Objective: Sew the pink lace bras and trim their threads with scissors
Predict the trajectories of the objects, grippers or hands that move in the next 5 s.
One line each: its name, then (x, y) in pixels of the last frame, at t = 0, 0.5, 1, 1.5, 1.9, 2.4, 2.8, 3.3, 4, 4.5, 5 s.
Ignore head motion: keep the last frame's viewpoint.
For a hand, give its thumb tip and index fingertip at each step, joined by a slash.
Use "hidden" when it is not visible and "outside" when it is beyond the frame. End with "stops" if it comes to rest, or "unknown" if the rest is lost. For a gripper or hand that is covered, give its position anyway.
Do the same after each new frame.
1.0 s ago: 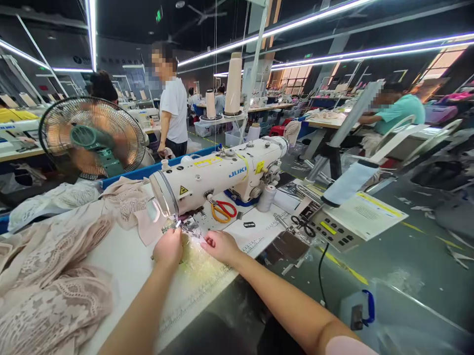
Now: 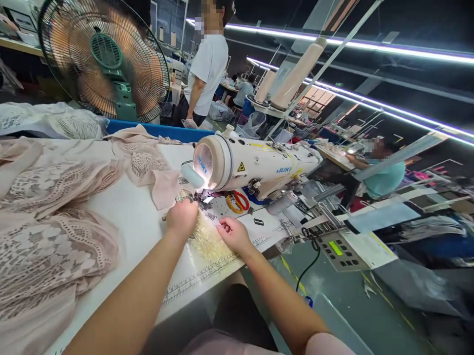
small wooden-handled brush: hidden (170, 213) (170, 213) (169, 217) (169, 219) (167, 220) (167, 219) (166, 216) (157, 213) (154, 213) (162, 217)
left hand: (192, 215)/(192, 213) (186, 210)/(192, 211) (186, 208)/(190, 213) (188, 215)/(191, 219) (188, 215)/(191, 218) (187, 212)/(189, 217) (186, 214)/(191, 216) (184, 215)/(191, 216) (172, 207)/(182, 207) (170, 206)/(180, 205) (185, 213)/(187, 214)
right hand: (218, 226)/(218, 227) (217, 224)/(218, 225) (217, 224)/(218, 220) stops

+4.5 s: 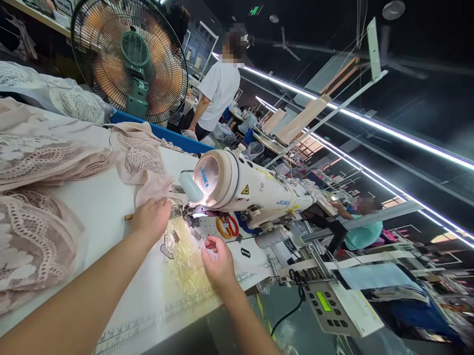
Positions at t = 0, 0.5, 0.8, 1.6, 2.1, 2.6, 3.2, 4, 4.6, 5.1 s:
small wooden-handled brush: (135, 216) (142, 223) (146, 222) (145, 224) (148, 226) (147, 222) (148, 226) (149, 227) (147, 223) (140, 222)
left hand: (155, 213)/(166, 214) (170, 225)/(172, 226) (168, 226)/(173, 230) (169, 226)/(173, 230) (167, 228)/(176, 230) (174, 226)/(174, 231) (167, 228)/(174, 229) (169, 226)/(175, 230) (175, 225)/(174, 232) (169, 221)/(170, 227)

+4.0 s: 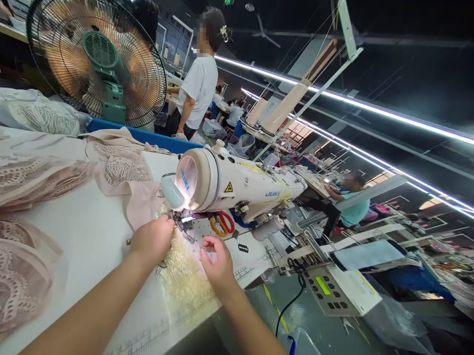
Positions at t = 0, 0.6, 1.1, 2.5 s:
small wooden-handled brush: (136, 240) (133, 236) (126, 235) (126, 293)
left hand: (158, 235)/(166, 238) (164, 233)/(165, 241) (158, 229)/(160, 235) (155, 263)/(143, 261)
right hand: (204, 251)/(203, 240) (206, 250)/(205, 239) (207, 250)/(206, 240) (177, 349)/(180, 307)

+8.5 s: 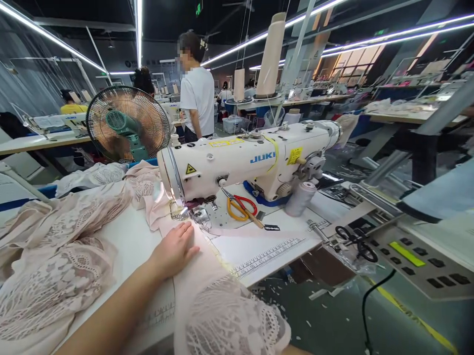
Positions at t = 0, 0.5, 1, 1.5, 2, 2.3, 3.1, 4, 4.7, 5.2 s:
pink lace bra: (211, 301) (216, 294) (218, 295) (206, 280) (198, 267) (193, 261) (187, 255) (182, 260) (180, 268) (184, 263)
left hand: (197, 245)/(194, 228) (198, 245)/(196, 228) (197, 242)/(195, 226) (201, 250)/(201, 248) (199, 250)/(203, 243) (198, 245)/(200, 233) (198, 240)/(196, 229) (192, 249)/(195, 238) (189, 257)/(200, 256) (187, 241)/(199, 241)

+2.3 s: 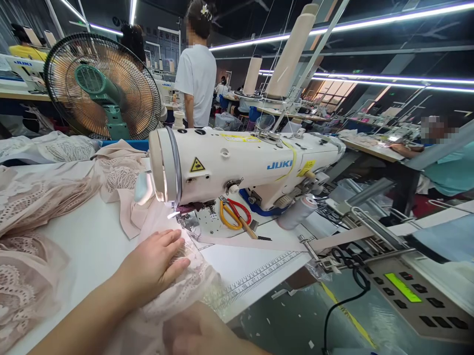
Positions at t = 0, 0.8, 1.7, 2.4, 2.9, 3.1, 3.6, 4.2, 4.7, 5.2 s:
pink lace bra: (178, 286) (169, 273) (162, 281) (156, 289) (162, 279) (160, 279) (152, 274) (152, 269) (146, 272) (153, 271)
left hand: (184, 259)/(186, 242) (184, 251)/(181, 235) (176, 265)/(180, 249) (171, 274)/(184, 272) (169, 251)/(183, 250) (167, 250)/(184, 248) (162, 233)/(180, 235) (156, 226)/(166, 223) (163, 233)/(153, 242) (146, 252)/(169, 237)
right hand: outside/(176, 347) (161, 316)/(158, 300) (189, 296)/(191, 273) (196, 257)/(199, 259) (187, 243)/(191, 246) (187, 242)/(191, 244) (193, 244)/(191, 243) (193, 241)/(192, 242) (195, 275)/(184, 251) (196, 277)/(180, 271)

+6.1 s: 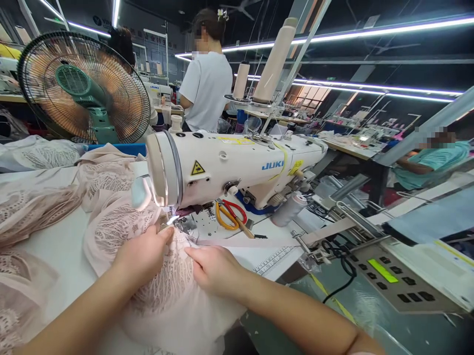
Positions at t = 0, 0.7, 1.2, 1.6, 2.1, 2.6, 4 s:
pink lace bra: (159, 268) (158, 258) (158, 251) (158, 245) (158, 246) (157, 227) (155, 216)
left hand: (152, 248)/(169, 231) (144, 231)/(154, 226) (155, 268)/(148, 240) (145, 243)/(145, 220) (145, 226)/(142, 211) (190, 284)/(192, 269) (167, 250)/(179, 239)
right hand: (197, 265)/(189, 264) (200, 261)/(195, 259) (201, 262)/(193, 259) (200, 260)/(185, 247) (203, 262)/(188, 252) (211, 278)/(201, 274) unknown

